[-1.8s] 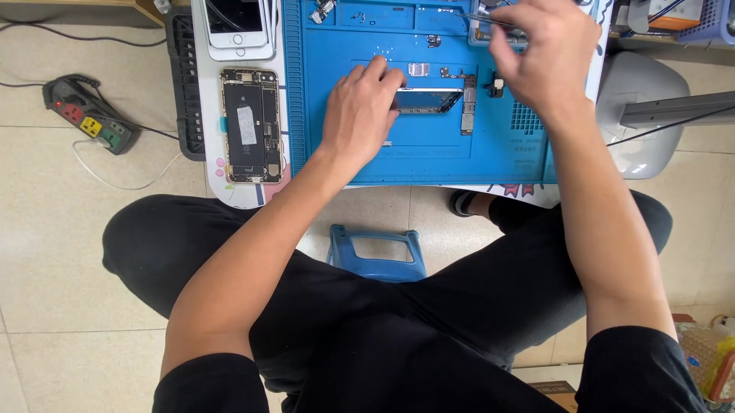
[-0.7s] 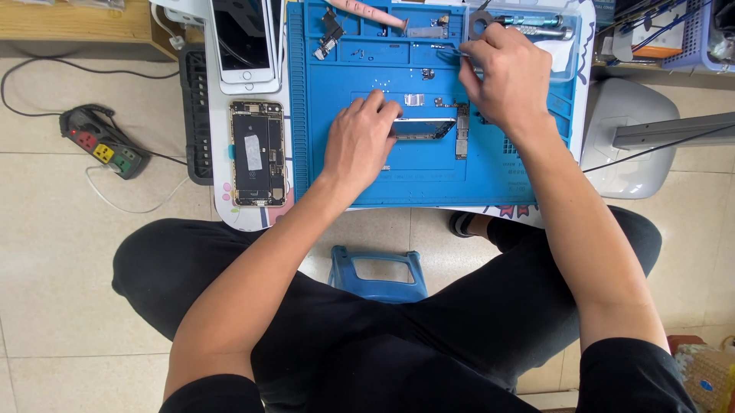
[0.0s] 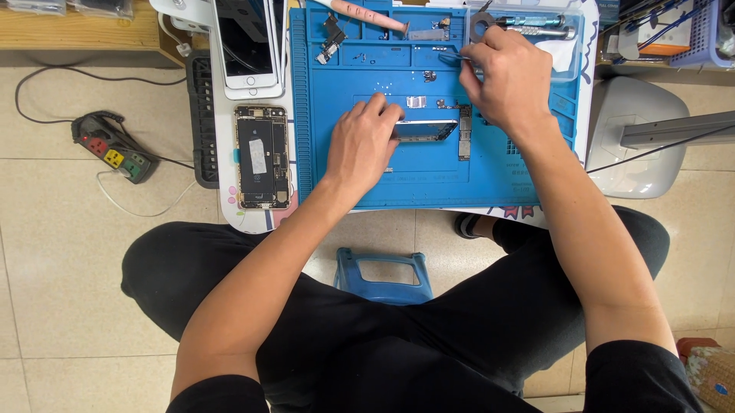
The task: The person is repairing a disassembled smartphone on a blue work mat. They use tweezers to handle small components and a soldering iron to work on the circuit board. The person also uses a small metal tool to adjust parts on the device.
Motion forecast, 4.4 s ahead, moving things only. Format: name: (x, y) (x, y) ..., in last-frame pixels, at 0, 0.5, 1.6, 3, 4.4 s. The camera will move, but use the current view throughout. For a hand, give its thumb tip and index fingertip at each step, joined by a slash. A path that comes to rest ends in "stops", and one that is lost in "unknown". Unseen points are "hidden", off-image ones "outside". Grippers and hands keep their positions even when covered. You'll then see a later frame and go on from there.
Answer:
metal tweezers: (462, 55) (462, 56) (462, 56) (453, 150) (442, 150)
right hand: (464, 60)/(465, 49) (463, 59)/(466, 51) (459, 59)/(464, 50) (438, 153)/(439, 148) (420, 151)/(419, 148)

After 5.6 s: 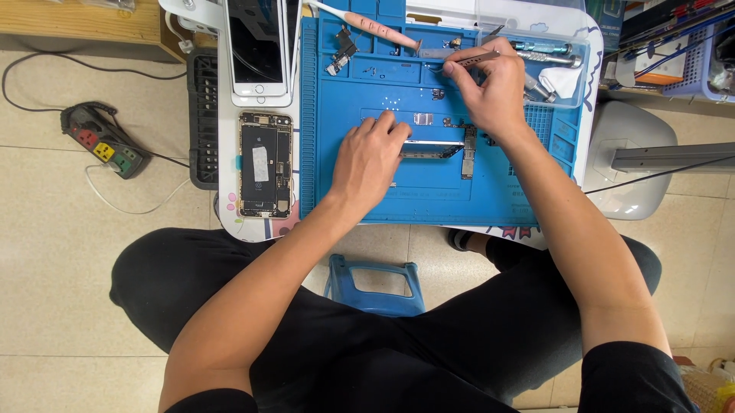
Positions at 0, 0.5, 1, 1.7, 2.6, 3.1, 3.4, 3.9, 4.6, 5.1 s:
opened smartphone housing: (421, 149) (422, 150) (439, 162) (419, 121) (427, 147) (422, 142) (418, 141) (417, 144) (396, 144) (393, 147)
metal tweezers: (471, 61) (491, 117) (503, 195) (620, 151) (549, 155) (539, 144) stops
silver precision screwdriver: (536, 86) (536, 86) (536, 86) (536, 86) (536, 86) (532, 78) (540, 75) (478, 133) (417, 140) (409, 139)
left hand: (392, 152)/(402, 134) (394, 157)/(401, 140) (427, 166)/(433, 123) (413, 145)/(398, 145) (405, 148)/(424, 137) (383, 149)/(409, 121) (373, 141)/(397, 126) (363, 139)/(381, 144) (376, 140)/(385, 138) (381, 142)/(386, 141)
right hand: (448, 61)/(446, 59) (460, 105)/(451, 104) (473, 167)/(472, 167) (576, 146)/(584, 119) (532, 156)/(541, 137) (533, 84)/(541, 73) (541, 80)/(552, 72) (487, 120)/(481, 126) (407, 138)/(415, 139) (397, 137)/(416, 137)

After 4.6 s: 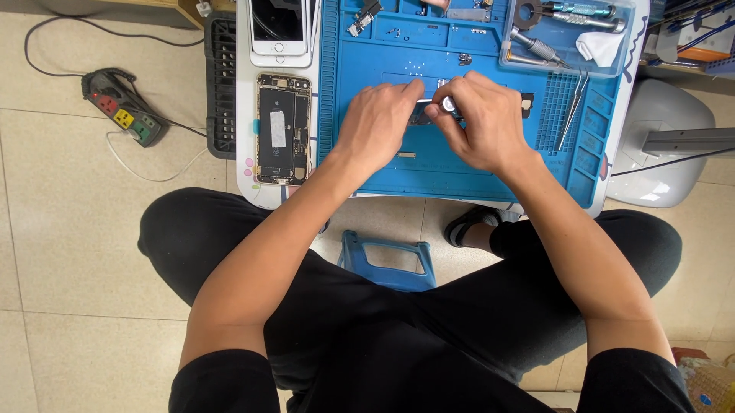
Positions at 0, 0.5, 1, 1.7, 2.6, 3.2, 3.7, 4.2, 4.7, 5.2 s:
opened smartphone housing: (420, 111) (417, 115) (414, 113) (415, 115) (415, 115) (418, 114) (425, 114) (446, 114) (445, 114) (451, 115)
silver precision screwdriver: (444, 104) (436, 103) (425, 99) (422, 98) (424, 101) (431, 115) (452, 116) (609, 34) (576, 33) (566, 49)
left hand: (399, 106)/(409, 105) (404, 109)/(410, 108) (402, 116)/(403, 114) (394, 108)/(403, 111) (395, 107)/(401, 117) (400, 110)/(409, 108) (395, 109)/(406, 112) (407, 122)/(406, 116) (411, 126)/(410, 110) (416, 122)/(420, 105)
right hand: (433, 102)/(442, 104) (423, 101)/(443, 102) (422, 97)/(423, 91) (419, 93)/(423, 82) (424, 97)/(422, 90) (426, 111)/(424, 101) (440, 115)/(440, 99) (606, 37)/(624, 35) (577, 37)/(589, 33) (599, 55)/(603, 59)

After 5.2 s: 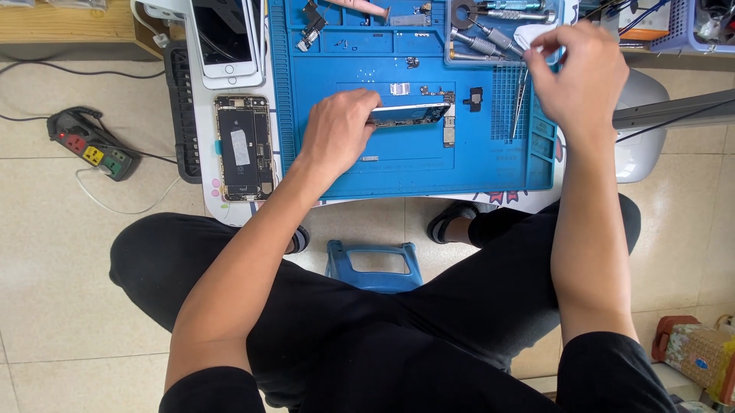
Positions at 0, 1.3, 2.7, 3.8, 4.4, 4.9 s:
metal tweezers: (519, 103) (429, 135) (412, 128) (411, 140) (419, 137) (415, 135)
right hand: (530, 46)/(535, 50) (405, 143)/(409, 139) (388, 126)/(388, 128) (386, 140)/(387, 141) (392, 137)/(394, 137) (391, 139)/(395, 135)

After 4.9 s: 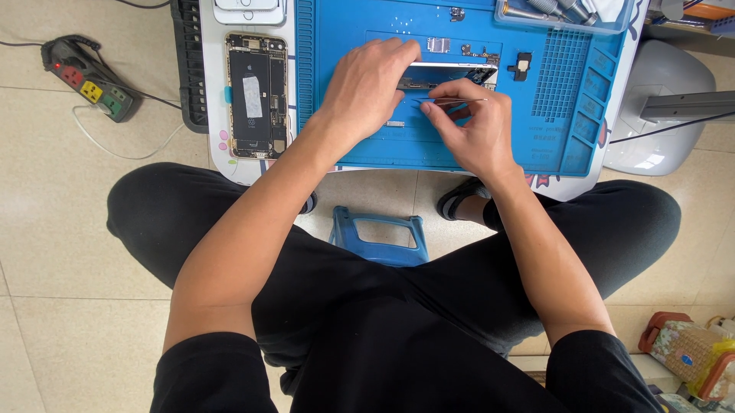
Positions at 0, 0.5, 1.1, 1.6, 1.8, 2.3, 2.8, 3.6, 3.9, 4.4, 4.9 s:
metal tweezers: (452, 101) (447, 105) (444, 107) outside outside outside outside outside (595, 62) (585, 57) (577, 75)
left hand: (397, 93)/(405, 69) (396, 93)/(404, 68) (397, 95)/(405, 68) (411, 94)/(405, 76) (409, 89)/(402, 78) (409, 86)/(403, 77) (409, 86)/(405, 74) (410, 87)/(404, 74) (414, 83)/(409, 70) (410, 81)/(409, 70) (407, 81)/(408, 74)
right hand: (425, 103)/(429, 98) (423, 105)/(422, 102) (423, 107)/(421, 105) outside outside outside outside outside (571, 55)/(581, 32) (561, 82)/(573, 52) outside

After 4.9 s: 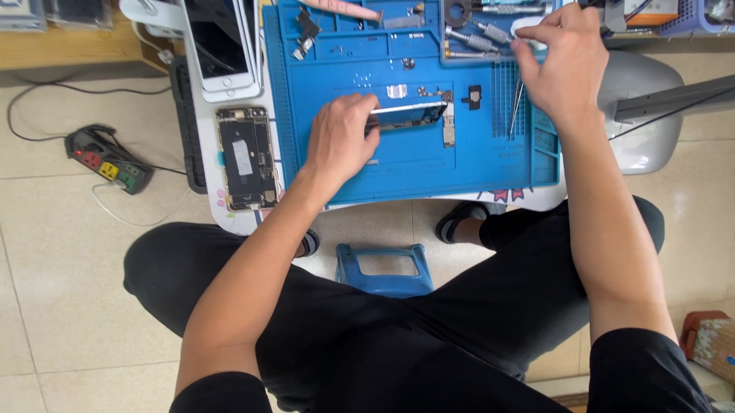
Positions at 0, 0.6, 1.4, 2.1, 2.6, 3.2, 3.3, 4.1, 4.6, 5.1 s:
opened smartphone housing: (402, 117) (402, 118) (391, 119) (387, 117) stops
silver precision screwdriver: (496, 33) (523, 13) (413, 111) (406, 109) (406, 109) (383, 107) (377, 108) (374, 110) (375, 111) (378, 115)
right hand: (517, 38)/(521, 29) (513, 23)/(527, 13) (404, 110)/(409, 110) (400, 110)/(403, 110) (401, 109)/(402, 110) (389, 99)/(389, 99) (391, 89)/(388, 92) (390, 99)/(380, 94) (390, 103)/(385, 94) (402, 111)/(386, 100)

